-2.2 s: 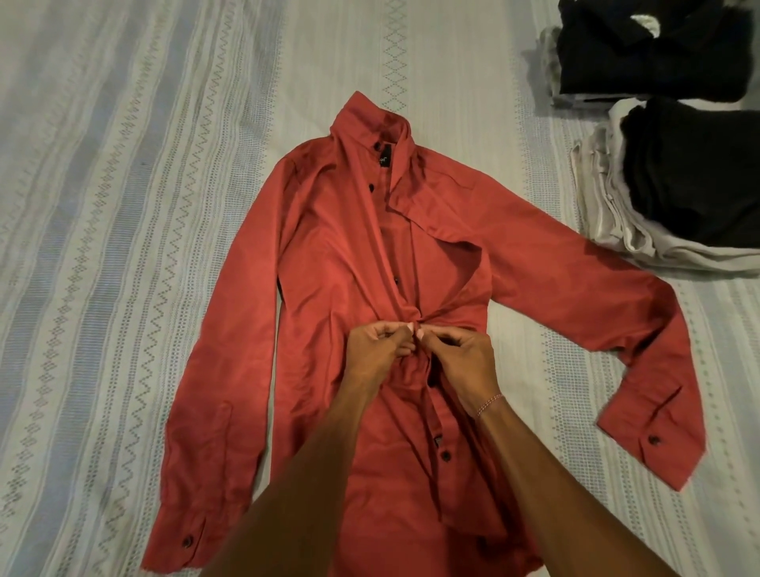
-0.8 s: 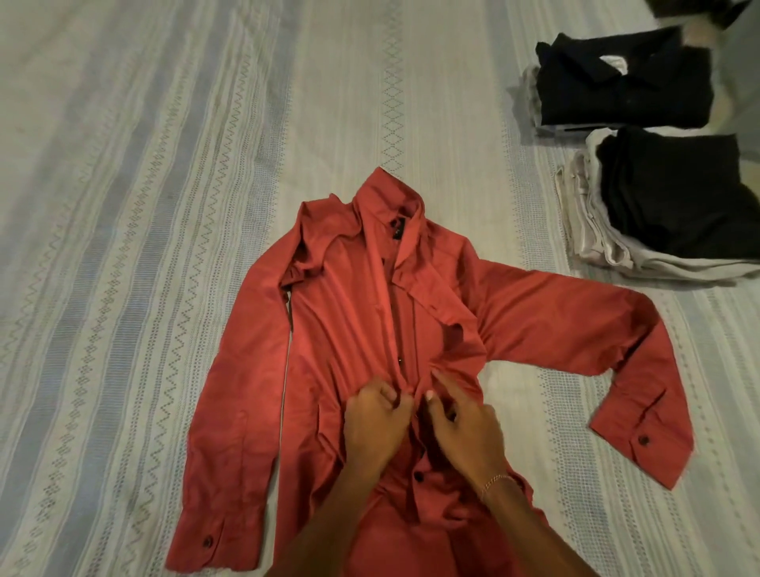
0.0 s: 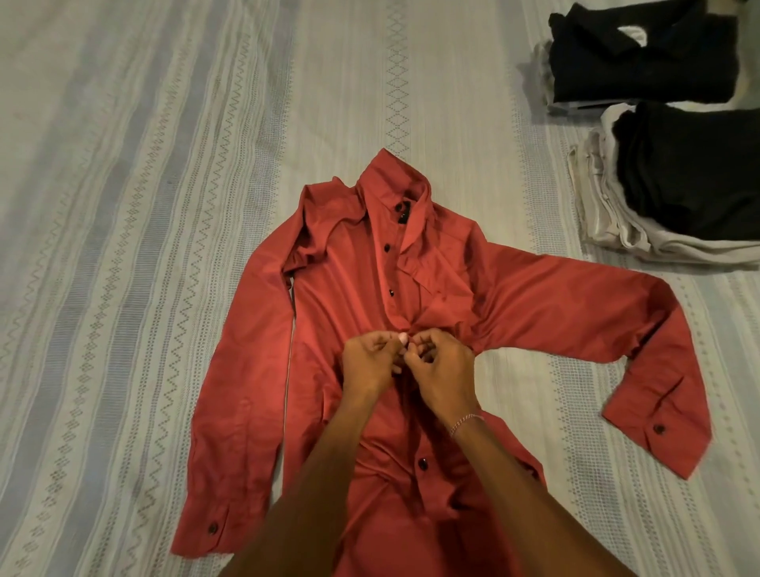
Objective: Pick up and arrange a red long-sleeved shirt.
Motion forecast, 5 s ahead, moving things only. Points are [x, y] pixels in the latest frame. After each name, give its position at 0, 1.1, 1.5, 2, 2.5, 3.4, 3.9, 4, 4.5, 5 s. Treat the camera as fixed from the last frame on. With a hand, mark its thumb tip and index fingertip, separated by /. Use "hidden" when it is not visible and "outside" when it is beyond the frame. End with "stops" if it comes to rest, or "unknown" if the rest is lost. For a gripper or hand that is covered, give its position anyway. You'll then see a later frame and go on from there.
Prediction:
red long-sleeved shirt: [401, 387] [402, 380] [402, 379] [402, 383] [401, 384] [400, 400] [403, 414] [406, 414] [399, 408] [390, 404]
left hand: [401, 338]/[404, 346] [405, 332]/[407, 343] [402, 331]/[405, 343] [405, 335]/[407, 344] [403, 340]/[407, 345] [403, 354]/[408, 364] [400, 319]/[395, 312] [390, 323]/[378, 318] [388, 329]/[383, 328] [393, 312]/[391, 315]
right hand: [406, 349]/[411, 350] [412, 343]/[413, 337] [417, 343]/[416, 335] [416, 343]/[415, 337] [415, 348]/[412, 337] [413, 355]/[408, 348] [436, 333]/[456, 314] [450, 335]/[457, 320] [400, 306]/[439, 294] [411, 213]/[403, 224]

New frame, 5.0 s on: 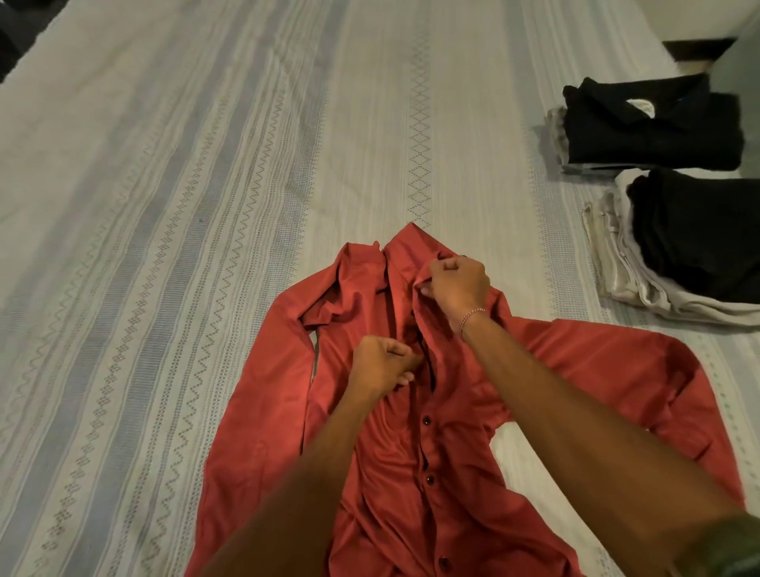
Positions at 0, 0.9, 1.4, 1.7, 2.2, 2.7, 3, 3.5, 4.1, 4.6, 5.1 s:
red long-sleeved shirt: [410, 458] [411, 457] [416, 454] [418, 455] [419, 456] [417, 455] [417, 454] [417, 455] [417, 456] [417, 477] [419, 522]
left hand: [413, 360]/[411, 363] [407, 355]/[415, 360] [412, 350]/[414, 355] [411, 355]/[415, 360] [408, 358]/[413, 358] [410, 356]/[413, 358] [406, 354]/[411, 362] [409, 356]/[413, 361] [411, 366]/[409, 366] [422, 382]/[402, 395] [408, 403]/[405, 405]
right hand: [435, 264]/[427, 275] [415, 354]/[423, 347] [428, 354]/[419, 370] [417, 358]/[419, 350] [417, 359]/[419, 355] [413, 368]/[415, 359] [411, 371]/[414, 361] [413, 364]/[416, 363] [419, 360]/[418, 364] [426, 389]/[433, 351] [430, 409]/[460, 377]

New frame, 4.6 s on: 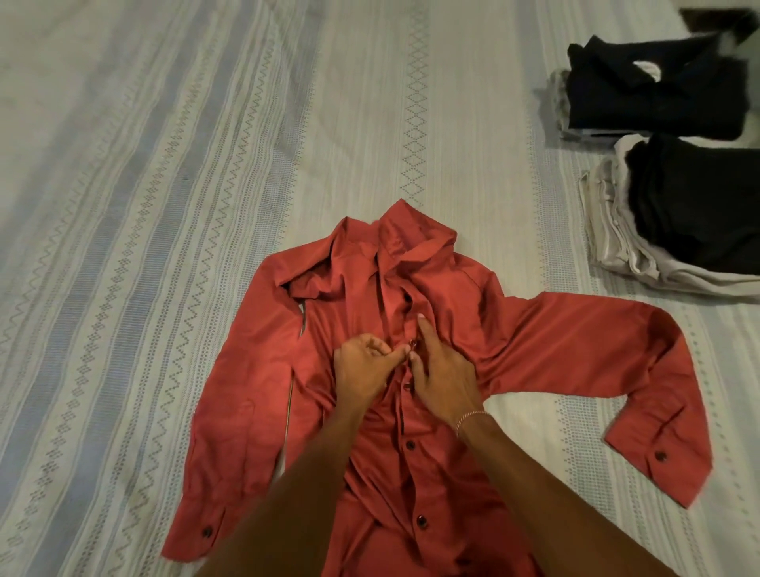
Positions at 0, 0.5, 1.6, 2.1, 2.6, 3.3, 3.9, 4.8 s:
red long-sleeved shirt: [401, 434] [401, 475] stops
left hand: [409, 345]/[389, 357] [394, 364]/[391, 366] [402, 331]/[403, 334] [405, 339]/[406, 340] [405, 342]/[407, 343] [401, 338]/[409, 351] [413, 354]/[394, 348] [404, 331]/[410, 313]
right hand: [412, 351]/[421, 315] [416, 369]/[447, 339] [417, 330]/[409, 332] [423, 338]/[419, 331] [414, 346]/[423, 338] [414, 349]/[412, 340] [421, 361]/[424, 330] [426, 344]/[416, 313]

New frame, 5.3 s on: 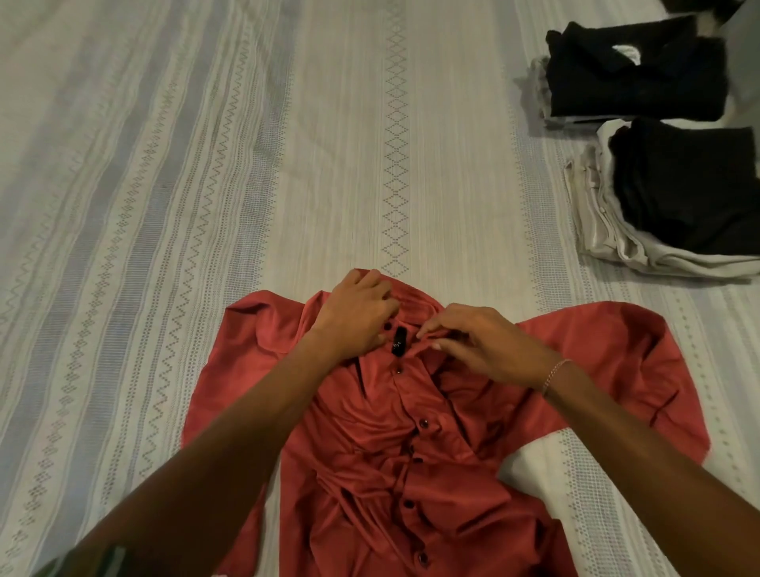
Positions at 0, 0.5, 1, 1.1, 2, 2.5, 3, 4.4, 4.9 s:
left hand: [387, 337]/[385, 311] [385, 321]/[378, 314] [383, 313]/[383, 315] [384, 309]/[382, 313] [380, 303]/[383, 311] [390, 321]/[392, 319] [395, 321]/[394, 320] [393, 316]/[397, 318] [391, 338]/[393, 327]
right hand: [432, 346]/[418, 334] [389, 338]/[383, 327] [395, 317]/[394, 304] [391, 320]/[389, 308] [387, 310]/[395, 306] [396, 319]/[398, 310] [406, 319]/[403, 324] [404, 316]/[400, 324] [398, 334]/[405, 331]

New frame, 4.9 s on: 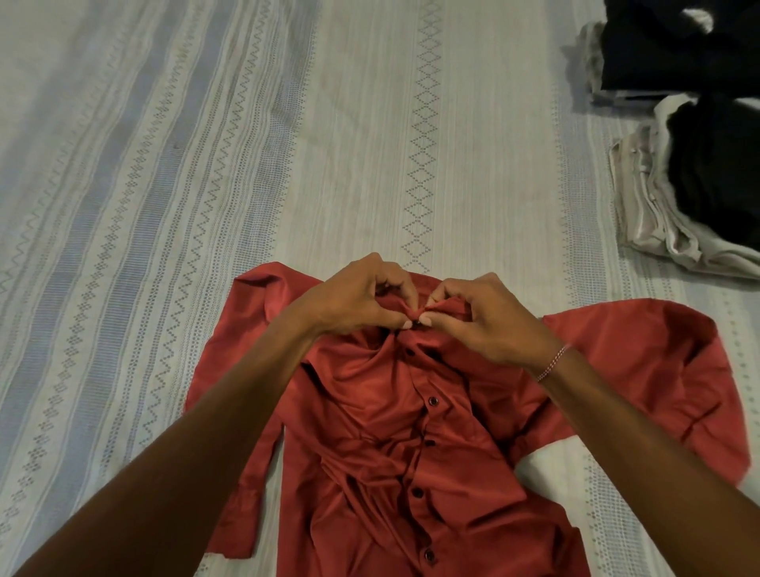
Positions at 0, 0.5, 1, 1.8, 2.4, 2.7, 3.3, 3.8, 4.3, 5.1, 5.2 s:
red long-sleeved shirt: [410, 469] [414, 470] [414, 470] [415, 469] [413, 470] [413, 470] [413, 463] [414, 444] [412, 421] [336, 405] [332, 409]
left hand: [410, 322]/[413, 310] [382, 290]/[351, 288] [367, 285]/[380, 284] [387, 289]/[391, 298] [383, 262]/[371, 266] [391, 310]/[366, 287] [365, 256]/[333, 243] [364, 273]/[328, 285] [319, 244]/[301, 258] [245, 271]/[255, 281] [233, 304]/[216, 309]
right hand: [418, 318]/[425, 316] [446, 314]/[470, 316] [476, 320]/[459, 304] [469, 288]/[448, 308] [450, 303]/[468, 310] [471, 304]/[474, 295] [461, 293]/[485, 263] [511, 260]/[512, 268] [516, 293]/[529, 291] [404, 256]/[387, 235] [359, 259]/[342, 241]

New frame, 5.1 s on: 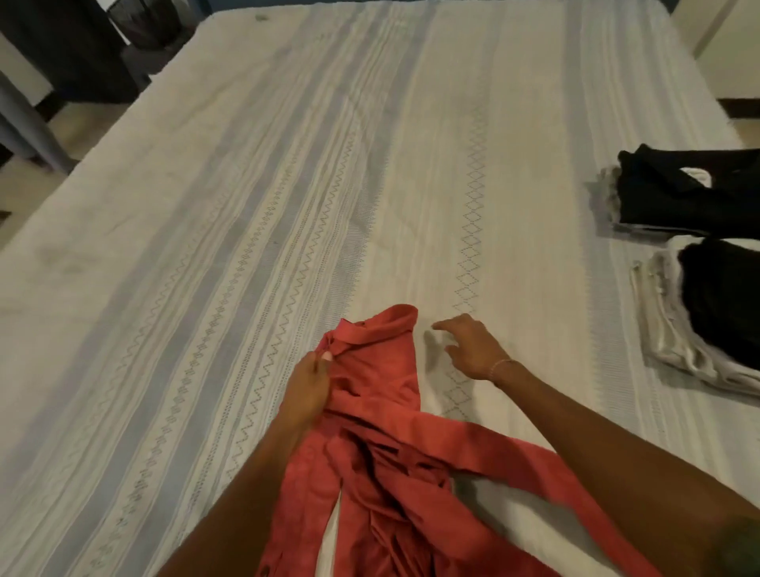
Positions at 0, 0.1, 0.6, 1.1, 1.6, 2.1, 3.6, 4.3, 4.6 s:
red long-sleeved shirt: [392, 476] [385, 479] [371, 502] [366, 526] outside hidden hidden hidden hidden
left hand: [331, 353]/[334, 361] [316, 378]/[301, 380] [255, 392]/[264, 378] [317, 216]/[347, 208] unknown
right hand: [452, 349]/[439, 329] [414, 348]/[400, 330] [348, 366]/[348, 339] [361, 289]/[370, 248] outside unknown

